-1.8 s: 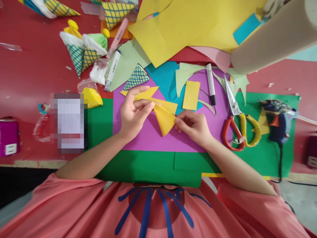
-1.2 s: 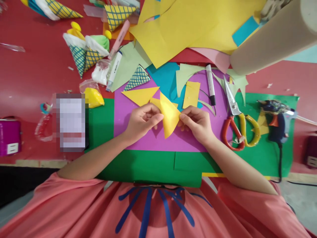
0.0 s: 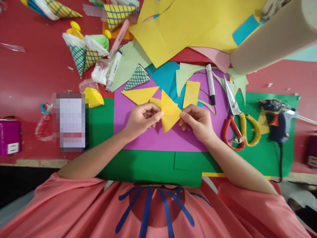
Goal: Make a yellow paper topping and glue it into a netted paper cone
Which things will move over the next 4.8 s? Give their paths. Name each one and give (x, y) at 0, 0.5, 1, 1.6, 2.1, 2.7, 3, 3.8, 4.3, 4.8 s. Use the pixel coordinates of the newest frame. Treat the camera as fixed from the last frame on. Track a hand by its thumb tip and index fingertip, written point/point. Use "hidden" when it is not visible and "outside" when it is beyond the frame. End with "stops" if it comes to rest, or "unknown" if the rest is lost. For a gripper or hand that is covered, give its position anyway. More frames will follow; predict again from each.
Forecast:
creased yellow paper square: (169, 112) (168, 115) (165, 120) (164, 121) (170, 109) (172, 108) (174, 106) (178, 101) (167, 114) (177, 102)
left hand: (165, 114)/(159, 117) (163, 111)/(155, 117) (160, 111)/(152, 115) (157, 106)/(152, 114) (165, 113)/(154, 122) (167, 115)/(155, 124) (167, 116)/(156, 124) (167, 115)/(157, 123) (165, 115)/(153, 125) (171, 123)/(159, 129)
right hand: (179, 113)/(182, 119) (177, 116)/(180, 121) (175, 119)/(179, 124) (175, 119)/(177, 124) (179, 113)/(183, 120) (182, 111)/(185, 119) (183, 109)/(186, 117) (188, 105)/(190, 114) (178, 117)/(182, 123) (186, 108)/(188, 116)

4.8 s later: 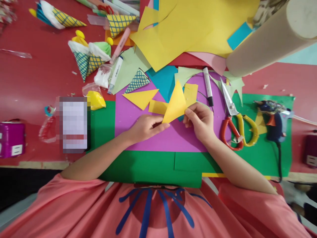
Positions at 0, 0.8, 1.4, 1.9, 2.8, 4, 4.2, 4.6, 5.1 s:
creased yellow paper square: (176, 104) (170, 114) (176, 105) (176, 111) (172, 110) (178, 113) (178, 112) (179, 115) (177, 109)
left hand: (170, 124)/(159, 130) (167, 119)/(156, 126) (174, 108)/(163, 115) (175, 121)/(168, 97) (168, 113)/(166, 102) (171, 113)/(173, 110) (170, 113)/(174, 108) (169, 115)/(174, 108) (167, 112)/(172, 109)
right hand: (185, 109)/(187, 117) (181, 114)/(184, 121) (185, 109)/(184, 114) (182, 111)/(186, 117) (184, 107)/(188, 114) (185, 107)/(187, 106) (186, 107)/(187, 105) (187, 106)/(188, 102) (186, 107)/(188, 106)

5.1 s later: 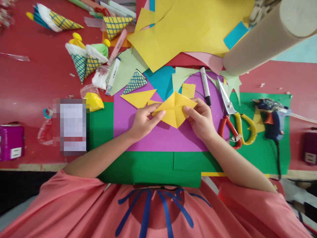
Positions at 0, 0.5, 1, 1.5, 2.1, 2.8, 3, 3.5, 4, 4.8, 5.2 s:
creased yellow paper square: (175, 108) (174, 109) (165, 108) (170, 115) (172, 111) (171, 117) (172, 115) stops
left hand: (164, 112)/(170, 109) (168, 112)/(158, 122) (163, 105)/(161, 104) (167, 111)/(164, 111) (174, 126)/(166, 101) (167, 116)/(171, 110) (171, 118)/(169, 105) (167, 116)/(168, 104) (170, 116)/(168, 104) (167, 110)/(167, 103) (167, 111)/(170, 108)
right hand: (184, 107)/(186, 106) (176, 116)/(182, 101) (184, 114)/(175, 108) (173, 124)/(176, 118) (177, 114)/(181, 115) (174, 115)/(176, 114) (174, 114)/(177, 115) (174, 114)/(181, 119) (175, 114)/(181, 119) (174, 113)/(182, 117) (176, 111)/(182, 115)

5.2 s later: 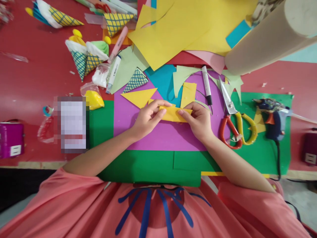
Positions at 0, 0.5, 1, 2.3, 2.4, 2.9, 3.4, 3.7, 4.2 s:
creased yellow paper square: (174, 114) (173, 112) (173, 112) (173, 112) (173, 112) (171, 122) (169, 123) (171, 118) (170, 118)
left hand: (168, 110)/(171, 107) (168, 110)/(170, 105) (167, 110)/(170, 104) (167, 109)/(171, 102) (166, 109)/(171, 104) (168, 117)/(170, 109) (167, 110)/(162, 103) (166, 109)/(161, 103) (166, 107)/(161, 104)
right hand: (177, 110)/(183, 115) (181, 108)/(182, 111) (181, 107)/(181, 111) (182, 107)/(183, 111) (181, 107)/(182, 111) (173, 118)/(175, 120) (172, 121)/(178, 125) (173, 117)/(180, 122) (173, 118)/(178, 122)

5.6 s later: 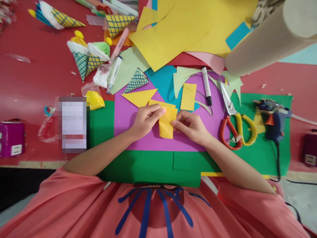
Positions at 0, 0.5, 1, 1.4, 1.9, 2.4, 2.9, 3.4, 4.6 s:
creased yellow paper square: (167, 122) (171, 116) (175, 112) (176, 111) (178, 109) (180, 108) (175, 115) (175, 124) (177, 117)
left hand: (167, 108)/(151, 118) (171, 114)/(157, 121) (171, 115)/(160, 123) (172, 115)/(161, 122) (173, 117)/(161, 123) (173, 117)/(160, 124) (170, 118)/(169, 102) (166, 117)/(161, 127) (166, 116)/(172, 112)
right hand: (170, 122)/(176, 126) (175, 116)/(181, 120) (179, 111)/(184, 117) (181, 109)/(185, 116) (183, 108)/(186, 114) (180, 112)/(181, 119) (173, 117)/(184, 124) (175, 120)/(190, 128) (186, 106)/(187, 115)

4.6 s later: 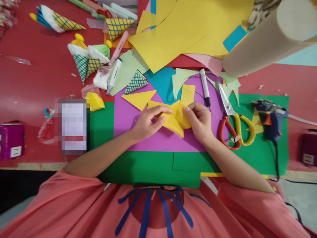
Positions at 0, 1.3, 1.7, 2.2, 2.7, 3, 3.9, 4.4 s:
creased yellow paper square: (176, 118) (169, 105) (169, 106) (173, 111) (173, 118) (172, 118) stops
left hand: (165, 117)/(172, 113) (163, 109)/(170, 104) (166, 119)/(171, 99) (167, 111)/(165, 108) (167, 115)/(168, 108) (169, 117)/(169, 109) (171, 119)/(171, 109) (169, 118)/(171, 113)
right hand: (185, 107)/(186, 116) (176, 119)/(170, 114) (176, 116)/(175, 116) (177, 112)/(184, 115) (174, 116)/(178, 115) (173, 115)/(179, 119) (173, 116)/(179, 121) (173, 116)/(179, 122)

